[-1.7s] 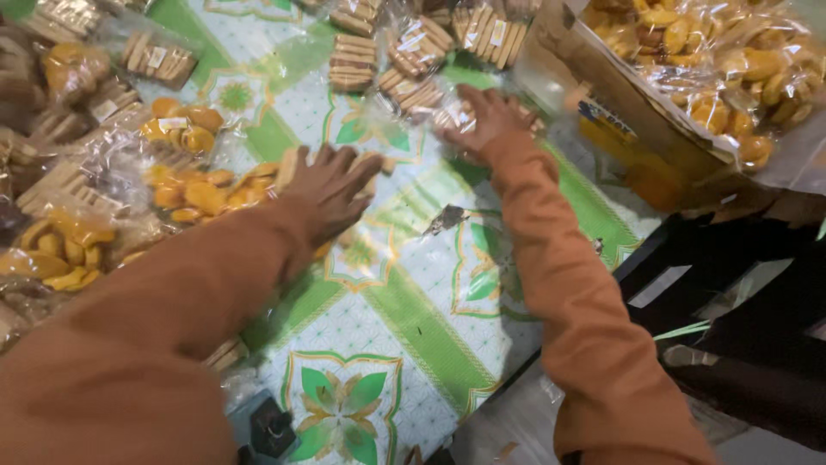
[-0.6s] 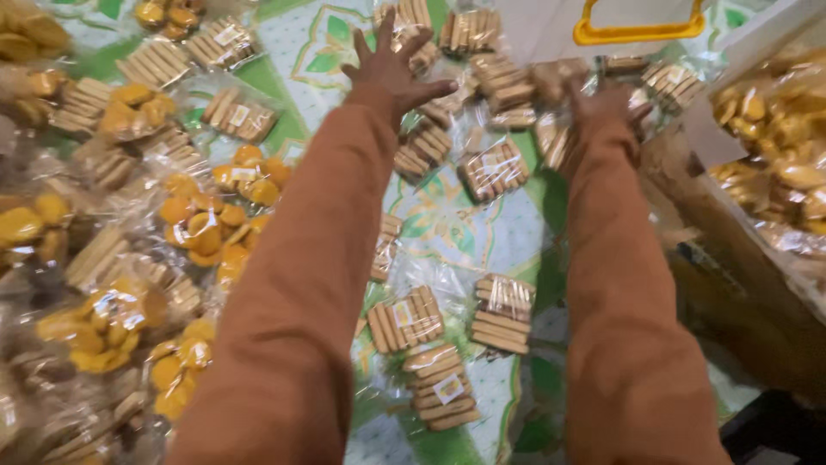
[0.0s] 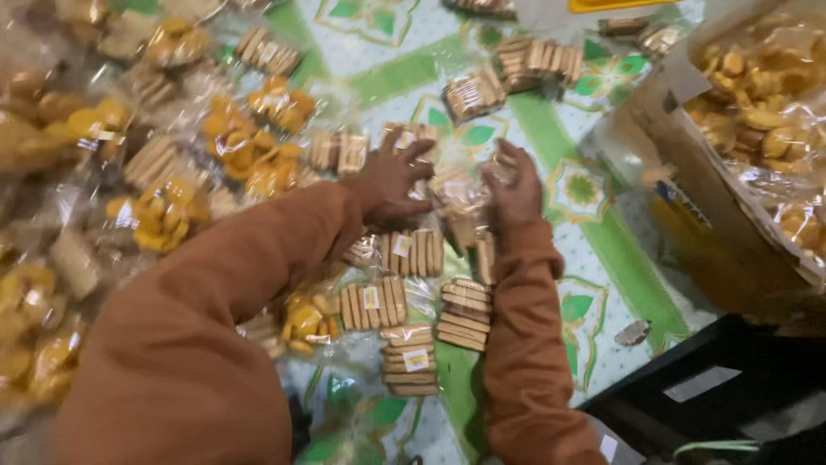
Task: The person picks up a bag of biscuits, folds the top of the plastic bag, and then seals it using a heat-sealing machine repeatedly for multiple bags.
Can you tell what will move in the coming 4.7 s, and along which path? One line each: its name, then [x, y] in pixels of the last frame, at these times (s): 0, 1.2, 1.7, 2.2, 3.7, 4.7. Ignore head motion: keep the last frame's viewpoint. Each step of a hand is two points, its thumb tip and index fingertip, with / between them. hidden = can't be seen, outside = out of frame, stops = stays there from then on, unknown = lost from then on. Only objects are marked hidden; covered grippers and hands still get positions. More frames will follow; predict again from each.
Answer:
clear bag of round yellow biscuits: hidden [276, 170] [289, 169] [275, 161] [242, 114] [253, 142]
left hand: [430, 205]/[430, 174] [251, 324]/[280, 265] [102, 248]/[74, 184] [129, 276]/[86, 208] [112, 347]/[18, 268] outside
right hand: [489, 172]/[505, 143] [285, 274]/[262, 226] [296, 186]/[289, 152] [222, 144]/[195, 60] [299, 198]/[237, 154] [371, 69]/[387, 51]

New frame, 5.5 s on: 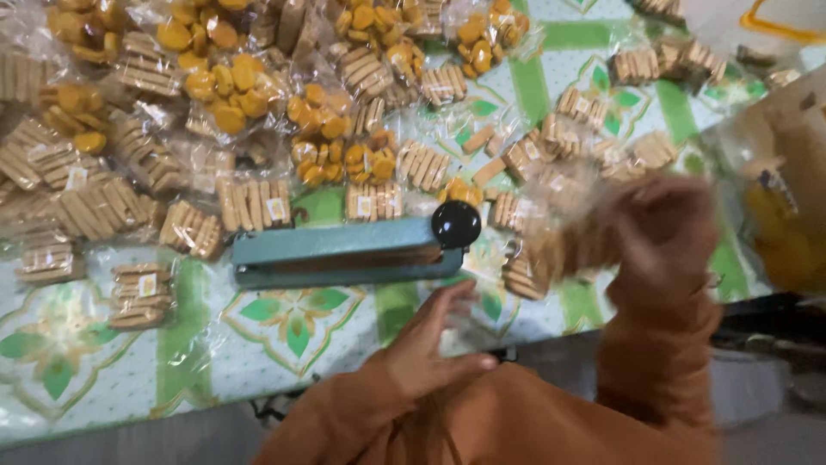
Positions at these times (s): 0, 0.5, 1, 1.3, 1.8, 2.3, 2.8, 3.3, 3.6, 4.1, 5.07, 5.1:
teal heat sealer with black knob: [348, 251] [348, 251] [348, 251] [348, 251] [348, 251] [339, 256] [338, 256] [337, 255] [336, 255] [317, 274] stops
clear bag of stick biscuits: [568, 248] [422, 327] [388, 323] [394, 304] [365, 284] [363, 284] [361, 283] [360, 280] [362, 279] [367, 286] [398, 326] [399, 322]
left hand: [484, 351]/[471, 288] [413, 319]/[421, 309] [358, 298]/[364, 296] [364, 292]/[350, 286] [357, 280]/[361, 288] [354, 279]/[360, 281] [355, 283]/[362, 285] [353, 281]/[362, 283] [355, 281]/[362, 281] [363, 291]/[369, 284] [371, 306]/[370, 309] [367, 301]/[367, 305]
right hand: [600, 210]/[631, 201] [435, 350]/[440, 332] [420, 325]/[431, 315] [412, 247]/[418, 236] [430, 199]/[434, 168] [387, 238]/[413, 228] [386, 238]/[409, 224] [388, 230]/[404, 216] [392, 226]/[404, 215] [381, 232]/[387, 212] [432, 318]/[432, 313] [442, 315]/[444, 311]

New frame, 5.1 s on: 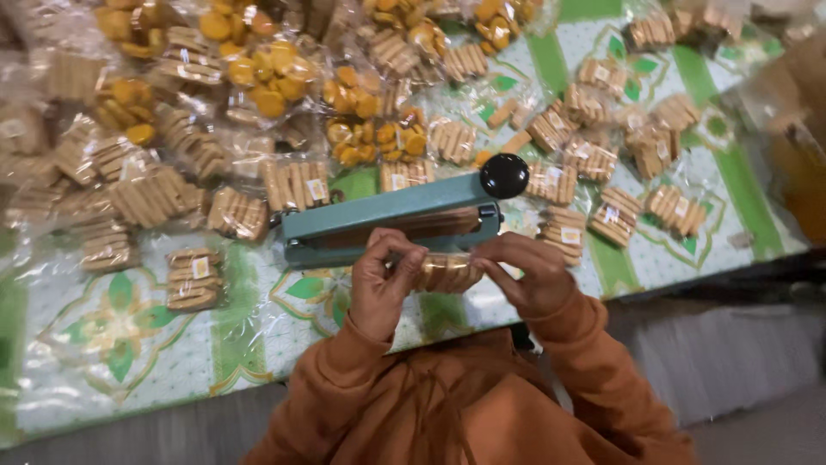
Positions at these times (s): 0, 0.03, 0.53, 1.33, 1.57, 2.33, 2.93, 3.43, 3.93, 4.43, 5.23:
teal heat sealer with black knob: [391, 217] [391, 217] [391, 217] [391, 217] [391, 217] [391, 217] [374, 228] [374, 228] [373, 229] [376, 223] [383, 217]
clear bag of stick biscuits: [551, 127] [551, 127] [531, 120] [440, 271] [419, 269] [413, 252] [401, 253] [401, 254] [400, 254] [401, 253] [464, 290]
left hand: [418, 255]/[417, 260] [415, 251]/[413, 256] [269, 130]/[256, 88] [420, 257]/[426, 253] [391, 249]/[393, 245] [408, 256]/[416, 258] [391, 252]/[398, 254] [395, 251]/[402, 249] [394, 251]/[403, 251] [397, 255]/[402, 250] [442, 282]/[431, 281]
right hand: [476, 259]/[477, 253] [485, 255]/[488, 250] [527, 131]/[536, 96] [459, 279]/[454, 263] [447, 240]/[443, 233] [484, 128]/[481, 128] [429, 191]/[446, 183] [426, 192]/[444, 185] [428, 193]/[446, 188] [434, 168]/[445, 154] [460, 273]/[460, 271]

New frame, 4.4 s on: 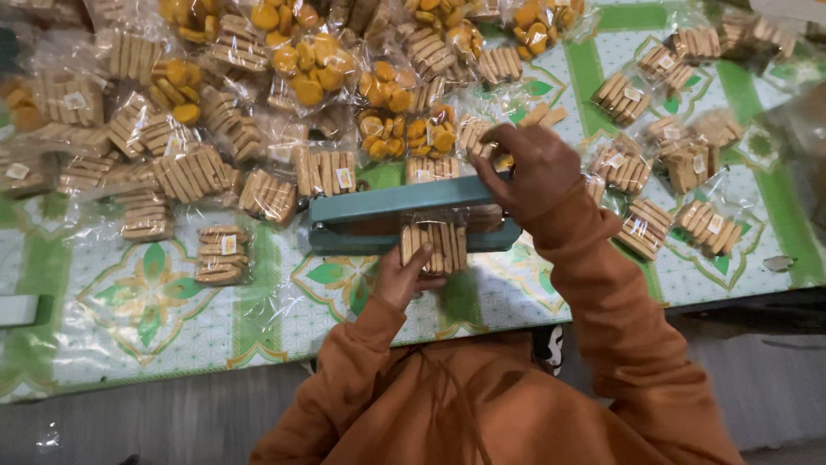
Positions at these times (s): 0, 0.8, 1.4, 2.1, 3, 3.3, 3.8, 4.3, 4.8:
clear bag of stick biscuits: [434, 245] [480, 290] hidden hidden hidden hidden hidden hidden hidden
clear bag of stick biscuits: [589, 237] [589, 237] [569, 231] [478, 275] [437, 249] [433, 246] stops
left hand: [427, 248]/[432, 244] [472, 278]/[462, 276] [431, 239]/[429, 198] [456, 254]/[457, 244] [432, 254]/[441, 250] [426, 249]/[434, 247] [422, 244]/[426, 238] stops
right hand: [477, 164]/[489, 150] [491, 271]/[491, 269] [562, 219]/[567, 204] [502, 276]/[505, 259] [505, 142]/[501, 142] [462, 178]/[472, 180] [458, 179]/[472, 183] [458, 179]/[471, 182] [459, 174]/[470, 168]

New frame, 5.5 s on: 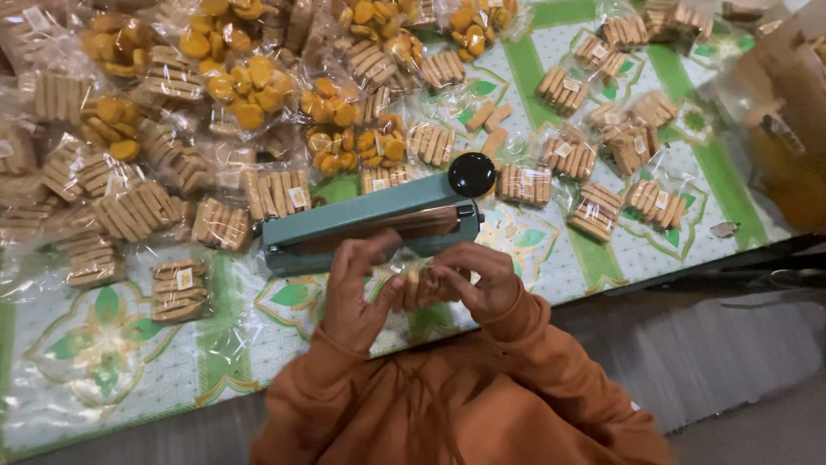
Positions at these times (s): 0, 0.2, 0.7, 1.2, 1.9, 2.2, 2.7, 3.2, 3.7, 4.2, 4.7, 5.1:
teal heat sealer with black knob: [370, 222] [370, 222] [370, 222] [370, 222] [370, 222] [370, 222] [360, 230] [364, 229] [359, 230] [355, 229] [359, 222] [359, 222]
clear bag of stick biscuits: [524, 183] [524, 183] [530, 178] [438, 283] [404, 262] [397, 248] [388, 254] [385, 253] [382, 254] [383, 253] [401, 266] [415, 286]
left hand: [401, 281]/[391, 253] [393, 261]/[390, 263] [393, 269]/[393, 233] [419, 293]/[408, 263] [369, 255]/[356, 248] [397, 254]/[402, 251] [379, 251]/[389, 249] [382, 251]/[392, 252] [381, 252]/[390, 254] [379, 251]/[387, 253] [397, 284]/[395, 260] [395, 268]/[388, 251]
right hand: [441, 270]/[439, 265] [463, 263]/[462, 260] [511, 185]/[559, 149] [453, 286]/[453, 267] [409, 217]/[408, 211] [410, 198]/[412, 186] [411, 189]/[428, 187] [410, 193]/[430, 187] [410, 194]/[427, 187] [410, 189]/[419, 181] [424, 240]/[418, 220] [439, 260]/[437, 253]

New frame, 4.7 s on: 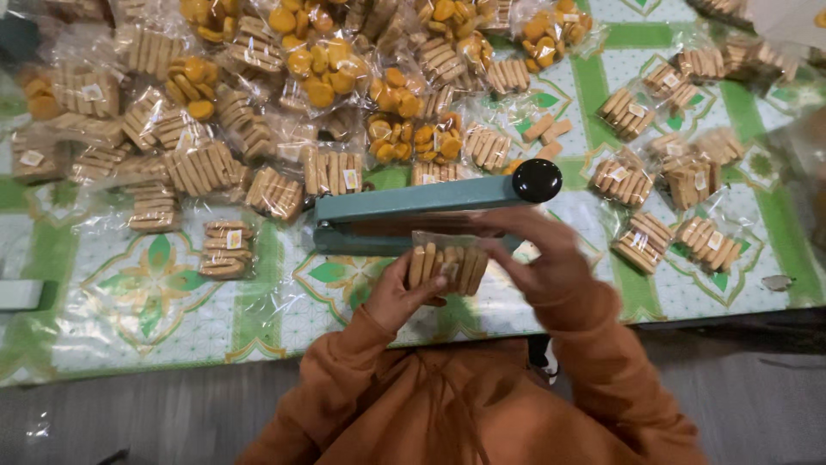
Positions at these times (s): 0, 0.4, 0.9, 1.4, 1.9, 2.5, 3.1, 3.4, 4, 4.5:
clear bag of stick biscuits: [447, 265] [464, 285] hidden hidden hidden hidden hidden hidden hidden hidden
clear bag of stick biscuits: [643, 242] [643, 242] [634, 241] [552, 264] [458, 265] [449, 259] [435, 252] stops
left hand: [439, 281]/[438, 258] [448, 264]/[443, 246] [402, 204]/[410, 172] [467, 291]/[468, 262] [441, 249]/[451, 243] [429, 251]/[418, 246] [424, 249]/[431, 247] stops
right hand: [484, 240]/[482, 220] [489, 264]/[488, 257] [617, 269]/[647, 217] [555, 270]/[557, 266] [474, 263]/[476, 255] [464, 208]/[469, 199] [494, 182]/[497, 168] [478, 195]/[483, 190] [482, 191]/[484, 188] [482, 191]/[486, 188]

